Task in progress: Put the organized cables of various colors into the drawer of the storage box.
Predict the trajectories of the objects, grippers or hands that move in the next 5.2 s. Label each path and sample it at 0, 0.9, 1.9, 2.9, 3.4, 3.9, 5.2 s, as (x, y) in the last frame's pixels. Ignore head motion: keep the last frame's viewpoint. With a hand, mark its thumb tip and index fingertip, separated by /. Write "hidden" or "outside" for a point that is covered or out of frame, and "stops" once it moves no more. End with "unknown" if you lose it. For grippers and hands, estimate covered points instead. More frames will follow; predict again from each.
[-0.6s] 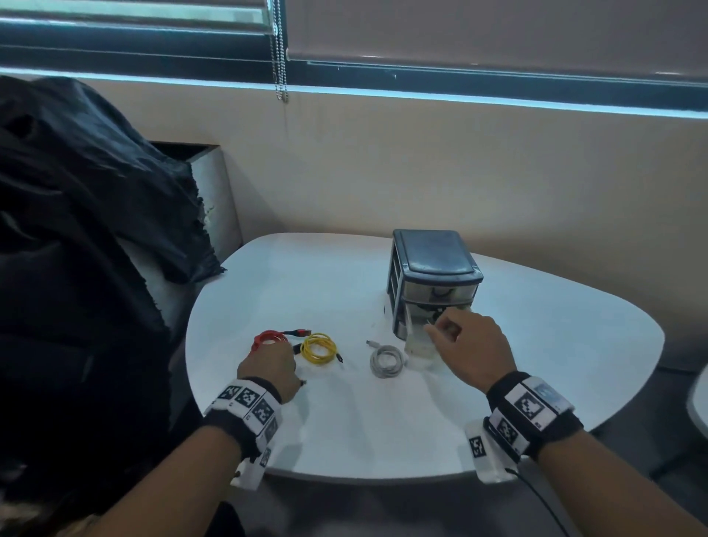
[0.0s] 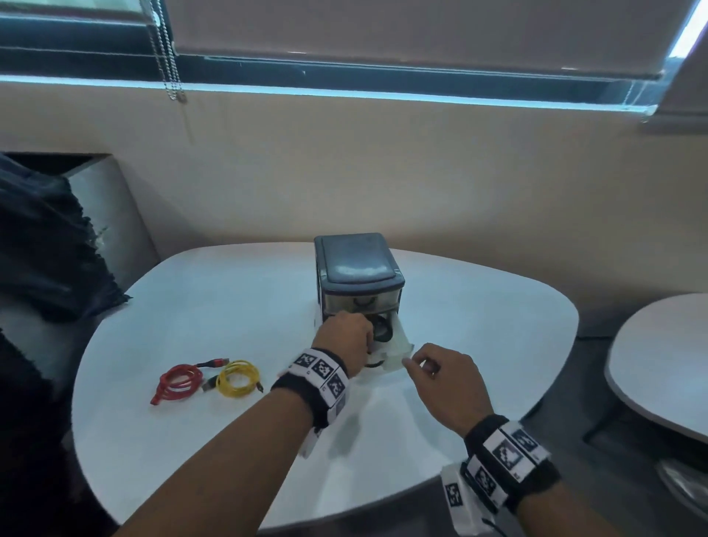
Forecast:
white coiled cable: (317, 382) (317, 382) (317, 382) (317, 382) (318, 382) (394, 381) hidden
clear plastic drawer: (382, 345) (369, 326) (374, 323) (371, 319) (360, 321) stops
clear plastic drawer: hidden (356, 330) (356, 330) (356, 330) (356, 330) (356, 330) (346, 353)
left hand: (358, 340)/(368, 342) (333, 297)/(355, 280) (344, 302)/(354, 278) (330, 295)/(353, 279) (327, 290)/(339, 279) (337, 354)/(342, 343) (342, 363)/(335, 333)
right hand: (406, 358)/(416, 373) (358, 364)/(366, 339) (352, 359)/(347, 333) (324, 367)/(330, 323) (320, 406)/(315, 386) (395, 390)/(403, 396) (340, 358)/(352, 370)

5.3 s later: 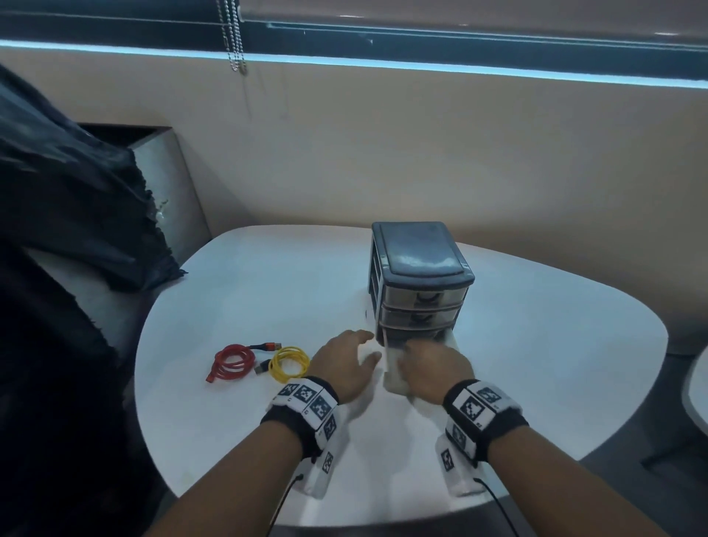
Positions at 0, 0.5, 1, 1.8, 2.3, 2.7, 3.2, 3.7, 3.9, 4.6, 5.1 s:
red coiled cable: (233, 361) (233, 361) (233, 361) (233, 361) (250, 360) (430, 358) (445, 363) (429, 360) (421, 360) (436, 361) (426, 357)
yellow coiled cable: (290, 363) (292, 363) (414, 346) (400, 344) (416, 342) stops
clear plastic drawer: (418, 363) (418, 363) (418, 363) (418, 363) (413, 368) (434, 377) (434, 377) (434, 377) (434, 377) (434, 377) (422, 375)
left hand: (376, 350)/(372, 333) (278, 351)/(278, 354) (363, 350)/(364, 349) (367, 353)/(364, 345) (258, 363)/(256, 364) (442, 369)/(429, 369) (440, 358)/(435, 350) (400, 346)/(397, 347) (400, 350)/(398, 350) (425, 354)/(429, 349) (414, 353)/(426, 339)
right hand: (397, 356)/(407, 365) (297, 396)/(296, 377) (422, 362)/(416, 357) (405, 355)/(409, 361) (385, 364)/(386, 365) (460, 361)/(474, 384) (468, 374)/(457, 365) (438, 366)/(436, 370) (435, 360)/(432, 361) (452, 367)/(452, 363) (428, 378)/(425, 383)

